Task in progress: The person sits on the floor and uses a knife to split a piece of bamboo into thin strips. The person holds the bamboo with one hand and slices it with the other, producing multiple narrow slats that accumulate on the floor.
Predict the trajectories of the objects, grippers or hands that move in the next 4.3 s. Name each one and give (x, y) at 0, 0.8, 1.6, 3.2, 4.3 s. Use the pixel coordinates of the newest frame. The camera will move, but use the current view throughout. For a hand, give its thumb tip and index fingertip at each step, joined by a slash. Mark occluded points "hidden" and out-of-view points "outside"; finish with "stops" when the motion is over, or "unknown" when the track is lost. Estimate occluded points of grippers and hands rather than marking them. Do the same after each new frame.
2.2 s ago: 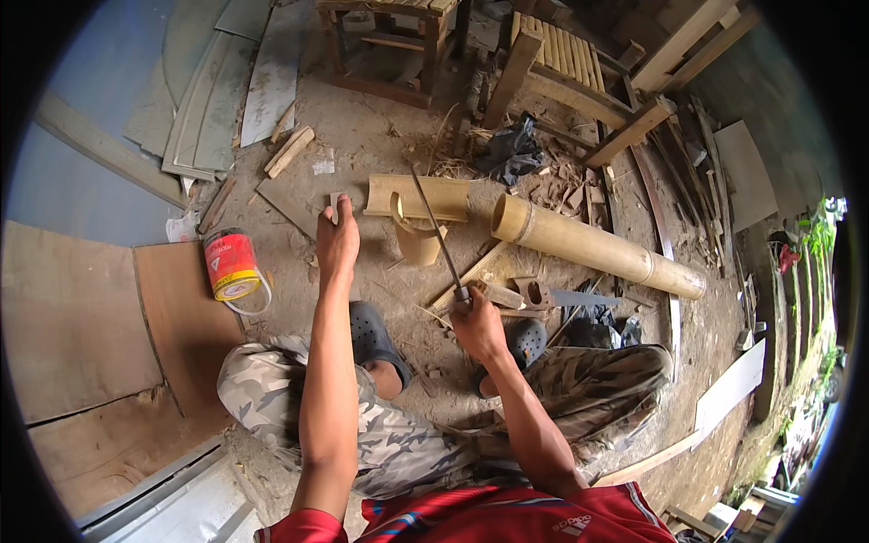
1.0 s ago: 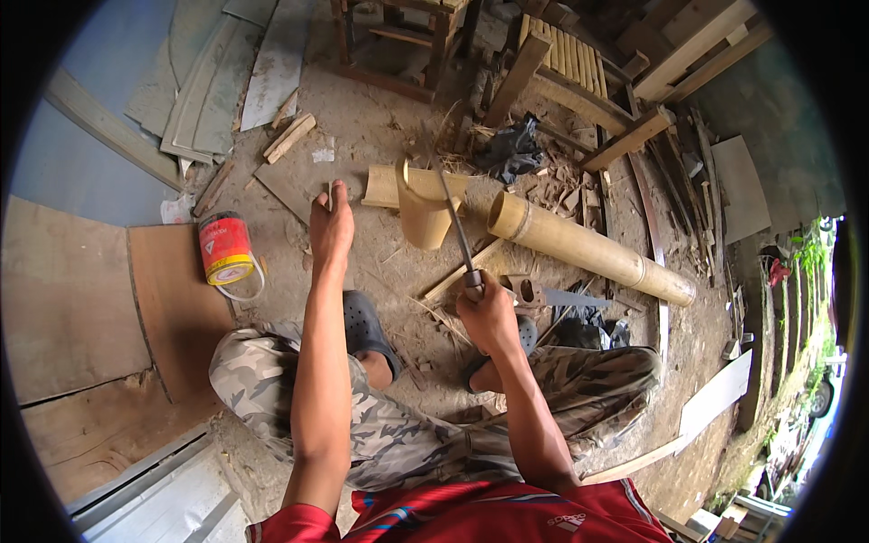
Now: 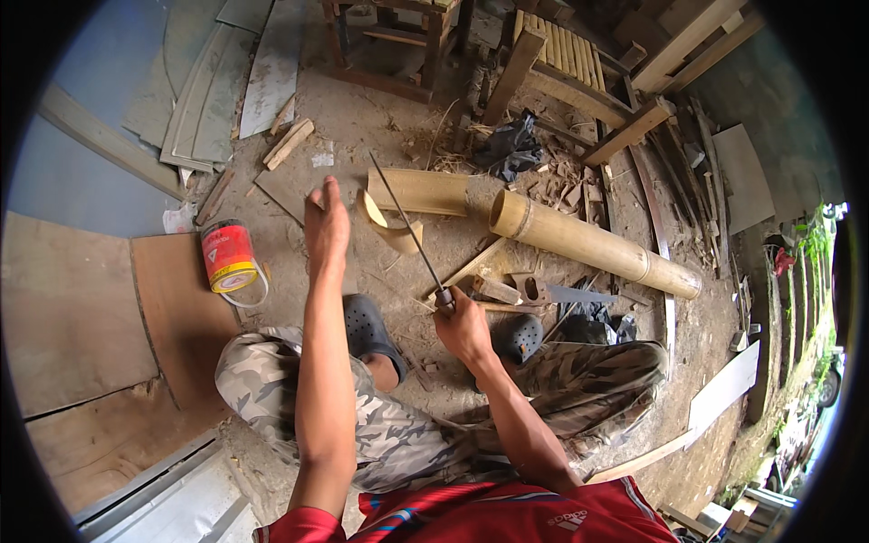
long-bladed knife: (410, 231) (429, 245) (413, 239) (415, 267) (432, 263)
short curved bamboo piece: (391, 228) (409, 249) (394, 233) (393, 256) (409, 245)
left hand: (332, 177)/(320, 192) (329, 183)/(318, 199) (321, 185)/(311, 200) (390, 247)/(391, 252) (344, 174)/(327, 206)
right hand: (445, 310)/(446, 302) (450, 312)/(452, 309) (445, 316)/(450, 306) (430, 349)/(430, 344) (446, 325)/(449, 325)

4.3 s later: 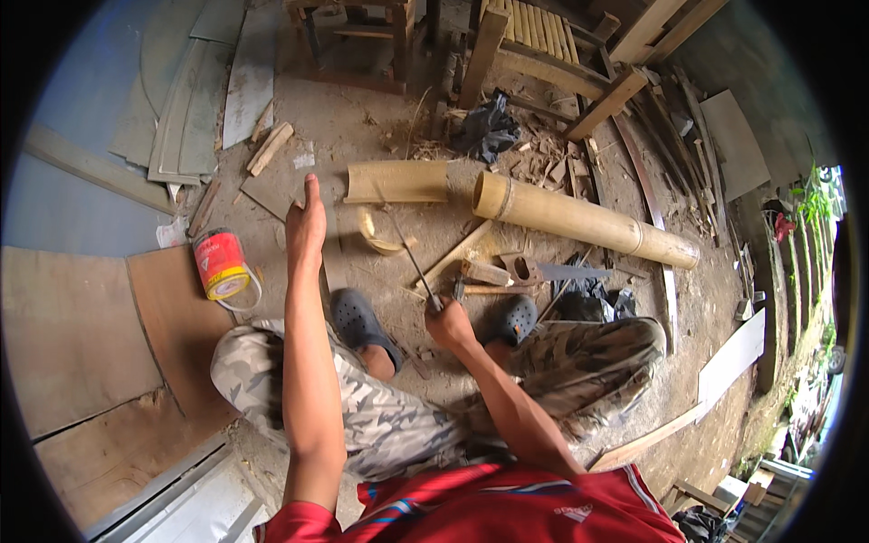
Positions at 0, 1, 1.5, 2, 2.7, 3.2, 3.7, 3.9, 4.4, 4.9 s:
long-bladed knife: (409, 251) (386, 250) (397, 254) (398, 253) (417, 256) (436, 281) (452, 273) (450, 263) (401, 250) (408, 272)
short curved bamboo piece: (384, 236) (369, 240) (375, 236) (375, 236) (362, 241) (354, 232) (355, 239) (381, 246) (373, 249) (372, 249)
short narrow bamboo strip: hidden hidden hidden hidden (420, 210) (443, 235) stops
left hand: (310, 175)/(301, 209) (357, 236)/(352, 241) (366, 233)/(366, 238) (365, 230)/(364, 230) (352, 240)/(349, 238) (338, 230)/(339, 228) (340, 228)/(330, 216) (365, 228)/(345, 215) (386, 251)/(351, 226) (383, 256)/(348, 223)
right hand: (429, 311)/(433, 311) (411, 317)/(418, 320) (411, 334)/(412, 328) (408, 333)/(409, 324) (420, 318)/(423, 319) (420, 323)/(425, 332) (429, 310)/(433, 317) (432, 300)/(438, 304) (418, 323)/(437, 316) (430, 338)/(446, 330)

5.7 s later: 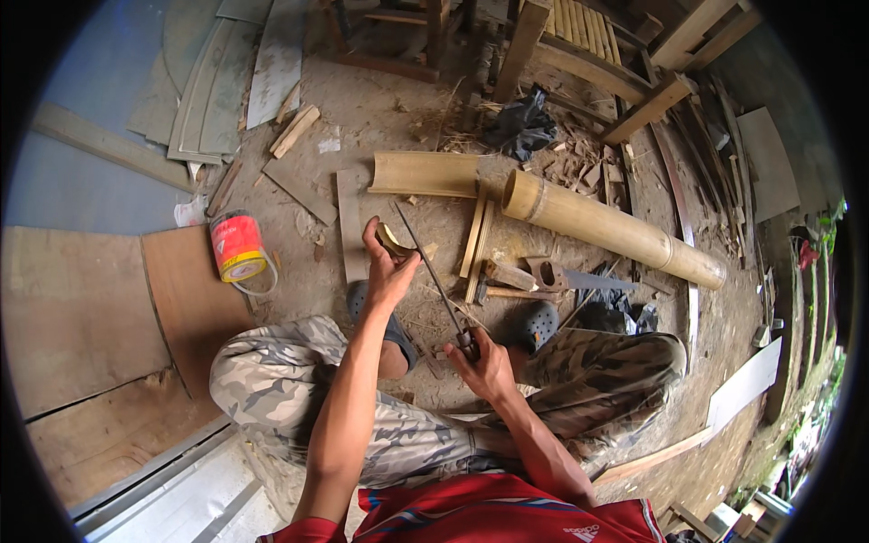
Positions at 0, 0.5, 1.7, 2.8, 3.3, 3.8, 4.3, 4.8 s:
long-bladed knife: (433, 274) (434, 271) (431, 272) (426, 265) (426, 261) (422, 260) (414, 252) (423, 254)
left hand: (415, 253)/(376, 220) (417, 251)/(378, 221) (413, 255)/(375, 225) (412, 256)/(374, 227) (395, 241)/(386, 237) (391, 238)/(395, 244) (382, 228)/(388, 233) (391, 230)/(399, 234)
right hand: (449, 348)/(466, 339) (453, 348)/(471, 341) (450, 347)/(466, 338) (444, 334)/(462, 327) (451, 331)/(462, 333) (446, 330)/(460, 330) (443, 322)/(455, 320) (446, 322)/(459, 321)

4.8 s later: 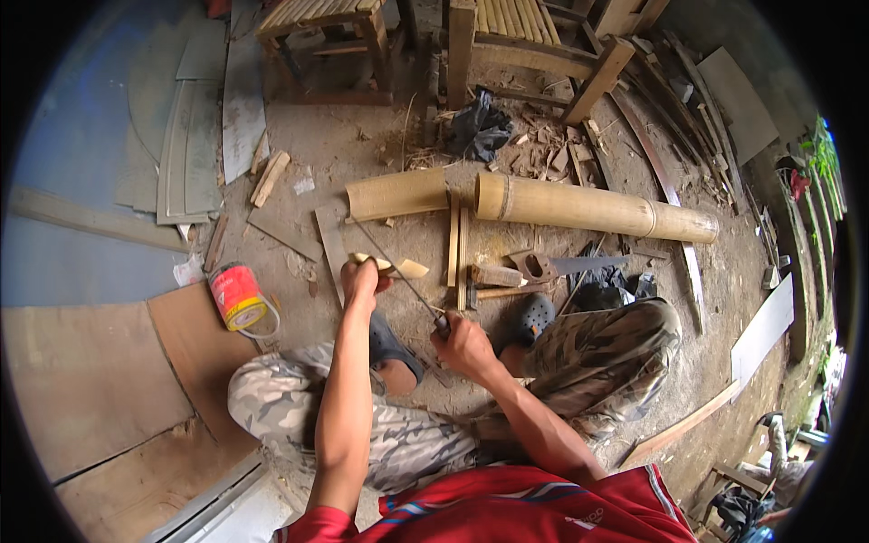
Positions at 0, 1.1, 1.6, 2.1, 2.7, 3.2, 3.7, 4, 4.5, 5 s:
long-bladed knife: (402, 276) (404, 261) (412, 260) (415, 271) (410, 253) (409, 264) (404, 255) (398, 261) (403, 260) (394, 277)
left hand: (371, 260)/(379, 262) (341, 229)/(337, 253) (309, 240)/(306, 254) (308, 239)/(307, 250) (314, 241)/(311, 251) (313, 246)/(312, 255) (303, 241)/(304, 249) (306, 243)/(305, 252) (307, 245)/(306, 253) (303, 249)/(300, 256)
right hand: (435, 335)/(448, 332) (435, 325)/(447, 324) (437, 323)/(448, 322) (435, 326)/(444, 325) (435, 316)/(446, 313) (440, 326)/(448, 322) (429, 327)/(443, 324) (431, 330)/(441, 324) (436, 327)/(440, 319) (428, 329)/(430, 323)

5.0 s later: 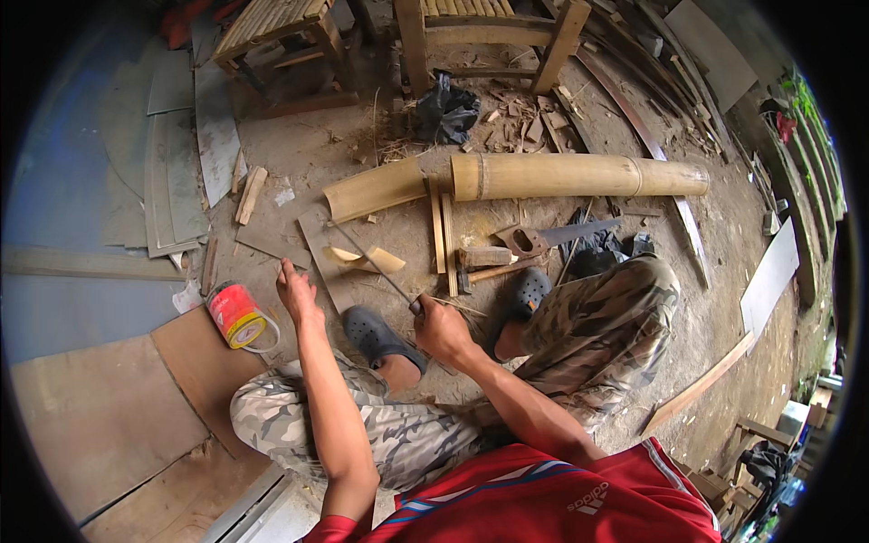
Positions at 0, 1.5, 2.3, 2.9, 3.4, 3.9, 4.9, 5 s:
long-bladed knife: (377, 269) (390, 259) (387, 235) (389, 211) (393, 218) (388, 252) (393, 276) (396, 276)
short curved bamboo piece: (367, 261) (373, 266) (360, 246) (355, 218) (370, 218) (373, 258) (369, 268) (371, 268)
left hand: (284, 257)/(285, 264) (286, 251)/(293, 255) (288, 254)/(296, 260) (284, 256)/(294, 258) (285, 256)/(293, 258) (312, 251)/(325, 259) (365, 262)/(371, 267) (365, 260)/(371, 265)
right hand: (419, 316)/(421, 310) (440, 312)/(440, 301) (427, 306)/(432, 306) (427, 300)/(429, 296) (427, 295)/(430, 290) (426, 306)/(429, 305) (421, 349)/(422, 345) (421, 348)/(422, 343)

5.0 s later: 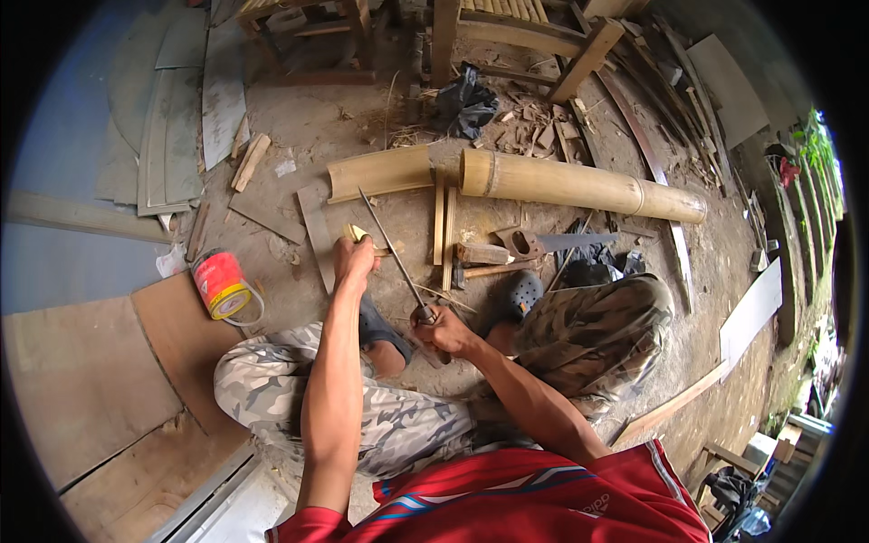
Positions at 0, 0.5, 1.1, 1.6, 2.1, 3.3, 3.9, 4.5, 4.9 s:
long-bladed knife: (395, 255) (378, 230) (386, 230) (389, 240) (405, 226) (389, 209) (386, 225) (384, 246) (375, 249)
short curved bamboo piece: (369, 244) (350, 224) (357, 221) (369, 247) (385, 235) (369, 204) (366, 219) (362, 235) (362, 240)
left hand: (365, 236)/(370, 242) (286, 208)/(302, 223) (254, 228)/(269, 231) (279, 220)/(281, 226) (360, 208)/(355, 210) (282, 222)/(294, 225) (283, 228)/(288, 236) (301, 217)/(302, 227) (350, 226)/(347, 234)
right hand: (413, 331)/(414, 326) (414, 312)/(416, 304) (420, 301)/(428, 305) (428, 309)/(435, 298) (426, 289)/(431, 292) (418, 280)/(422, 281) (421, 290)/(424, 291) (413, 292)/(421, 297) (392, 309)/(406, 311)

